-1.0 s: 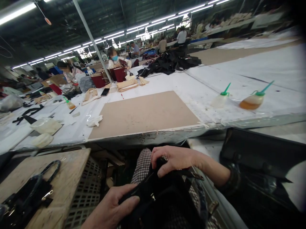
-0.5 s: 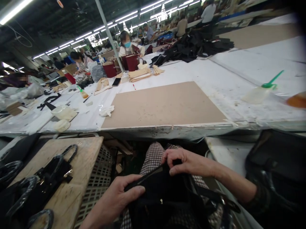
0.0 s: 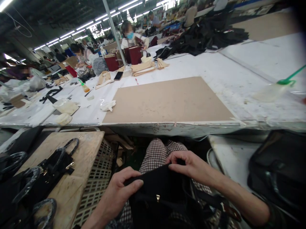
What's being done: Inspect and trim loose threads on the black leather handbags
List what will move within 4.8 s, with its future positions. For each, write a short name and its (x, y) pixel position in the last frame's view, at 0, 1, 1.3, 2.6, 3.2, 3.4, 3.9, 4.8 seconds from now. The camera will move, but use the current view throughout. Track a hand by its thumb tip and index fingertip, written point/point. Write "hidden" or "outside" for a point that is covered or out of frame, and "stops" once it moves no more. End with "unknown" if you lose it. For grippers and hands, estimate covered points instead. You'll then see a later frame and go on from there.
black leather handbag: (160, 197) (168, 198) (171, 200) (175, 196) (167, 194) (167, 195) (172, 194) (176, 195)
left hand: (142, 181)/(144, 181) (150, 178)/(155, 175) (156, 184)/(157, 191) (156, 180)/(155, 183) (158, 171)/(154, 174) (157, 172)/(151, 177) (174, 173)/(167, 174) (185, 170)/(178, 172)
right hand: (171, 166)/(176, 169) (186, 185)/(193, 186) (185, 179)/(191, 182) (179, 166)/(184, 169) (176, 165)/(181, 169) (176, 166)/(180, 170) (183, 171)/(186, 173) (187, 167)/(191, 162)

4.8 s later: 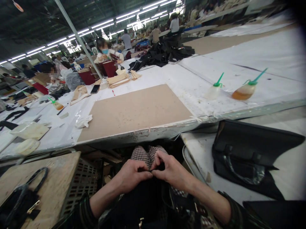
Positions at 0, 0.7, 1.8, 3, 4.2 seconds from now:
black leather handbag: (146, 205) (161, 213) (161, 209) (159, 205) (160, 210)
left hand: (152, 175)/(148, 179) (143, 181)/(141, 174) (150, 176)/(145, 179) (150, 172)/(146, 176) (148, 174)/(144, 177)
right hand: (156, 171)/(158, 166) (181, 195)/(175, 165) (176, 195)/(175, 199) (176, 183)/(179, 194) (152, 181)/(161, 185)

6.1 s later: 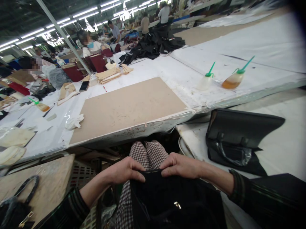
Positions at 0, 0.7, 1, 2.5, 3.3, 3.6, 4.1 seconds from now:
black leather handbag: (175, 202) (174, 201) (174, 198) (166, 199) (167, 197) (165, 202) (177, 202)
left hand: (146, 182)/(150, 182) (136, 182)/(147, 172) (142, 205)/(147, 176) (144, 203)/(150, 198) (144, 200)/(150, 193) (139, 197)/(148, 180) (163, 166)/(160, 173)
right hand: (164, 176)/(168, 182) (166, 170)/(170, 175) (166, 168)/(166, 173) (159, 167)/(158, 167) (161, 167)/(160, 167) (166, 175)/(163, 173) (171, 172)/(168, 172)

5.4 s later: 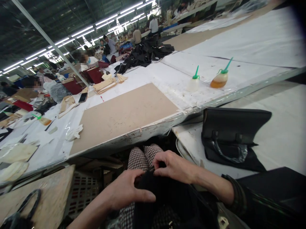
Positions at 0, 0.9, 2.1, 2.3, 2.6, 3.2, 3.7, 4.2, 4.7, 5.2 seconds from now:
black leather handbag: (167, 204) (162, 204) (176, 198) (176, 199) (179, 198) (177, 193) (163, 199) (156, 206) (146, 205) (145, 213)
left hand: (153, 199)/(152, 188) (147, 194)/(152, 182) (156, 171)/(158, 172) (157, 172)/(159, 169) (157, 167)/(157, 173) (152, 167)/(152, 176) (137, 194)/(145, 173) (123, 224)/(129, 218) (115, 213)/(117, 212) (116, 207)/(117, 205)
right hand: (157, 174)/(158, 173) (158, 171)/(159, 170) (166, 168)/(162, 170) (164, 169)/(162, 171) (164, 168)/(161, 172) (174, 168)/(164, 172) (152, 170)/(157, 174) (153, 174)/(141, 175) (136, 177)/(134, 179) (141, 186)/(136, 185)

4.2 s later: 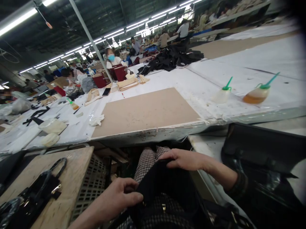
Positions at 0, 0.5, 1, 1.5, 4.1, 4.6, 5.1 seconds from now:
black leather handbag: (167, 197) (159, 194) (159, 205) (158, 209) hidden (14, 163) (14, 163)
black leather handbag: (263, 162) (263, 162) (263, 162) (263, 162) (166, 185) (166, 191) (168, 186)
left hand: (142, 198)/(146, 197) (134, 189)/(134, 190) (134, 185)/(133, 185) (135, 180)/(138, 184) (170, 180)/(175, 170) (145, 177)/(141, 164) (144, 188)/(143, 178)
right hand: (171, 168)/(158, 167) (154, 166)/(151, 169) (158, 174)/(152, 174) (149, 178)/(147, 181) unknown

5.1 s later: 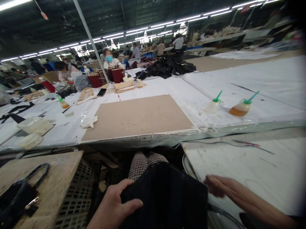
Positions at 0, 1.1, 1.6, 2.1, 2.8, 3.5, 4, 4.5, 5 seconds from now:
black leather handbag: (165, 198) (158, 184) (164, 182) (166, 187) (166, 191) (163, 194) (166, 197) (169, 194) (170, 191)
left hand: (141, 202)/(139, 190) (130, 183)/(126, 186) (139, 181)/(141, 173) (139, 183)/(138, 182) (138, 181)/(137, 182) (134, 184)/(129, 185) (143, 185)/(137, 184) (152, 177)/(145, 182) (159, 180)/(151, 183)
right hand: (204, 176)/(204, 182) (155, 170)/(161, 172) (160, 174)/(165, 174) (159, 168)/(162, 172) (158, 168)/(159, 171) (158, 170)/(164, 174) (159, 172)/(165, 176) (161, 171)/(164, 174) (163, 173)/(165, 175)

